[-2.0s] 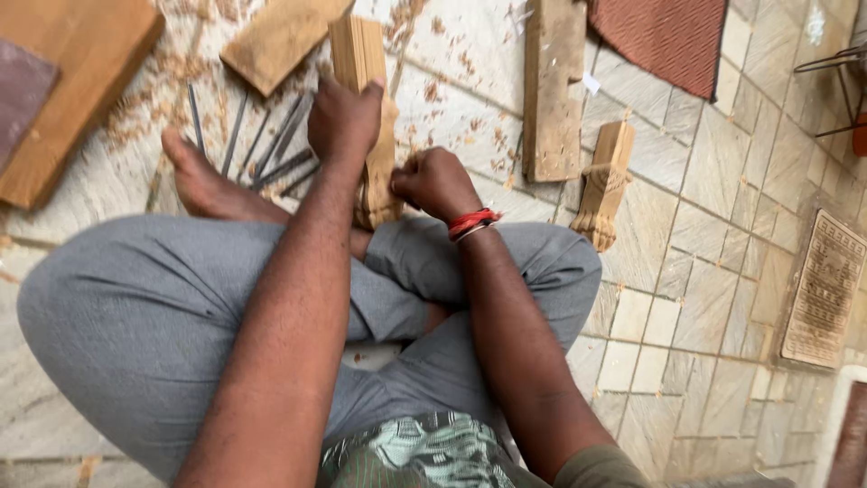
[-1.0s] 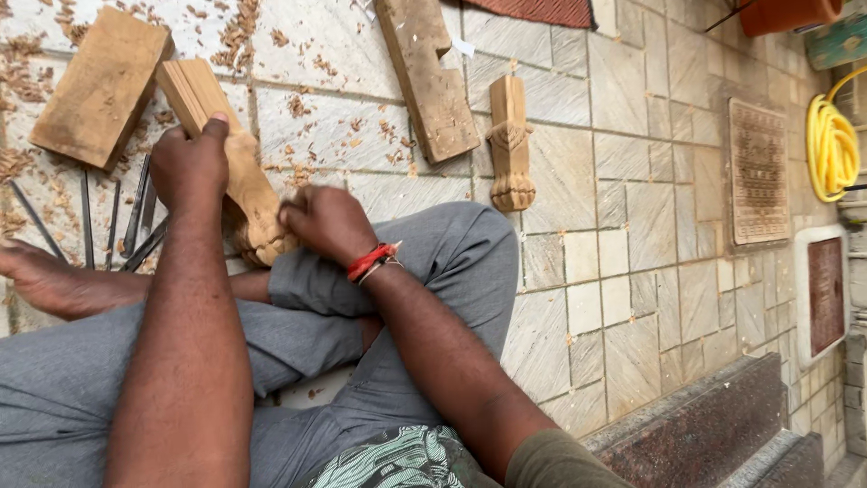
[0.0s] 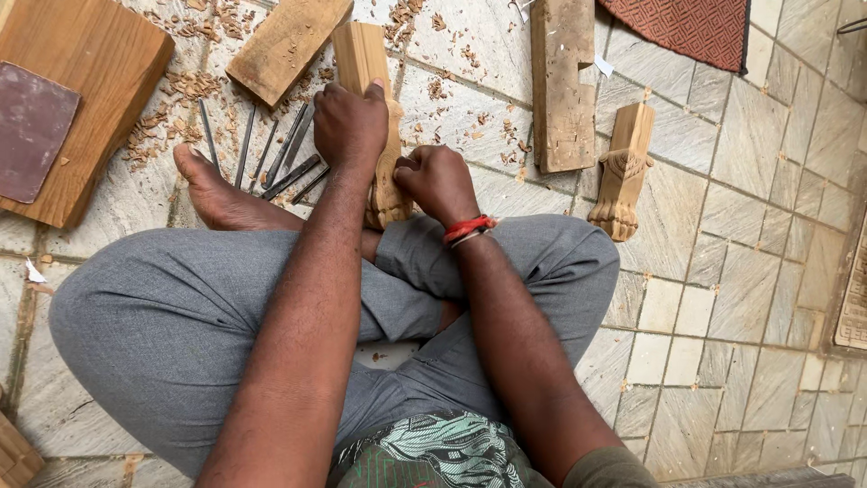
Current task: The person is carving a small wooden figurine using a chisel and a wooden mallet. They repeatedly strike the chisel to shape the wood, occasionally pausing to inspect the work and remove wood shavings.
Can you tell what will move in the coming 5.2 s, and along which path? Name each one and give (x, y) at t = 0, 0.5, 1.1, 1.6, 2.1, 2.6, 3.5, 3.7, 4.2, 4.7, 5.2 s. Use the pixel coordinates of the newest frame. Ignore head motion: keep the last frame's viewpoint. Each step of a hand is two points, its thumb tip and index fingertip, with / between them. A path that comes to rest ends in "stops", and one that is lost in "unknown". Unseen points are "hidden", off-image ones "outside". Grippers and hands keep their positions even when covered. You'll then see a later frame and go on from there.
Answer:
carved wooden lion-paw leg: (378, 127) (357, 161) (423, 225) (415, 234) (410, 222) (407, 216) (403, 218) (401, 218) (402, 215) (404, 219) (405, 221)
small folded piece of dark sandpaper: (402, 163) (450, 148) (431, 159) (437, 153) (403, 155) (430, 133) (422, 140) (406, 153) (417, 151) (422, 151) (423, 156)
left hand: (374, 85)/(333, 97) (362, 169)/(330, 143) (412, 260)/(374, 235) (418, 311)/(381, 255) (418, 303)/(380, 236) (421, 295)/(374, 235) (419, 293)/(390, 228) stops
right hand: (400, 171)/(410, 175) (448, 148)/(446, 158) (429, 163)/(428, 176) (435, 155)/(440, 172) (403, 158)/(409, 167) (417, 147)/(420, 159) (411, 154)/(422, 164) (404, 158)/(416, 166) (412, 163)/(422, 171) (413, 160)/(427, 168) (415, 156)/(429, 161)

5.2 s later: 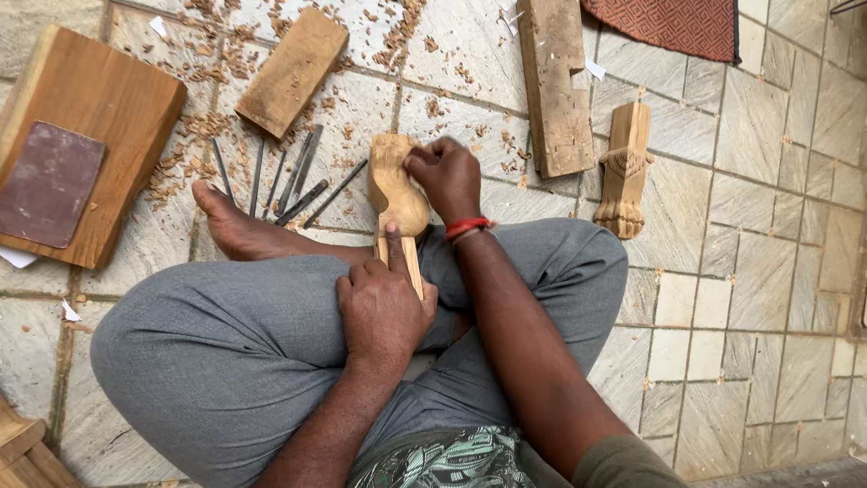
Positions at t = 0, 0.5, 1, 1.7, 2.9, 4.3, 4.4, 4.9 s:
carved wooden lion-paw leg: (400, 213) (399, 214) (400, 214) (400, 202) (400, 207) (389, 194) (392, 191) (386, 184)
small folded piece of dark sandpaper: (416, 153) (414, 154) (412, 156) (413, 127) (424, 135) (386, 113) (404, 106) (385, 119)
left hand: (423, 284)/(386, 225) (419, 279)/(384, 223) (418, 278)/(386, 222) (421, 278)/(387, 222) (423, 255)/(360, 193) (416, 251)/(366, 190) stops
right hand: (408, 154)/(422, 158) (406, 150)/(420, 154) (407, 143)/(419, 149) (408, 145)/(424, 154) (410, 138)/(418, 140) (395, 133)/(394, 121) (404, 119)/(403, 115) (385, 123)/(383, 115)

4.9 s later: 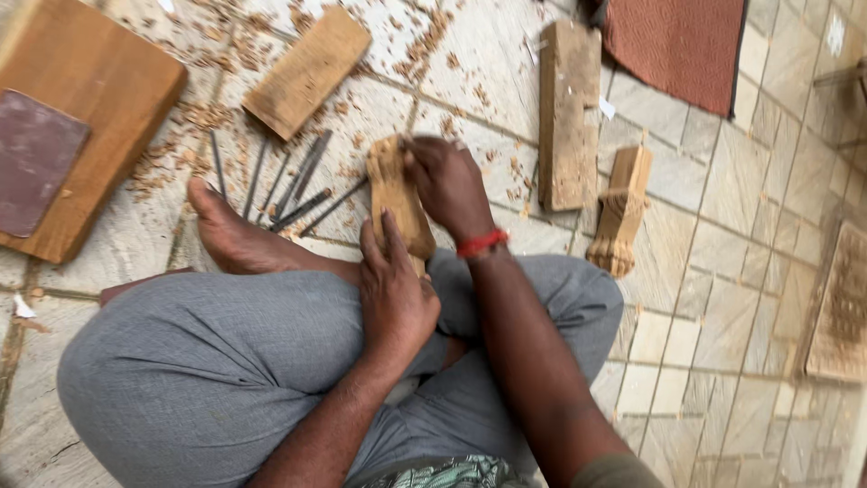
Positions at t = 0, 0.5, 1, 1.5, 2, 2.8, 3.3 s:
carved wooden lion-paw leg: (401, 213) (400, 209) (403, 217) (404, 218) (406, 218) (405, 233) (408, 233)
small folded piece of dark sandpaper: (408, 142) (398, 122) (404, 138) (400, 132) (408, 145) (396, 148) (429, 141)
right hand: (408, 147)/(405, 137) (403, 141)/(399, 132) (412, 142)/(407, 127) (410, 137)/(402, 133) (417, 148)/(398, 138) (408, 162)/(399, 142) (437, 141)/(428, 129)

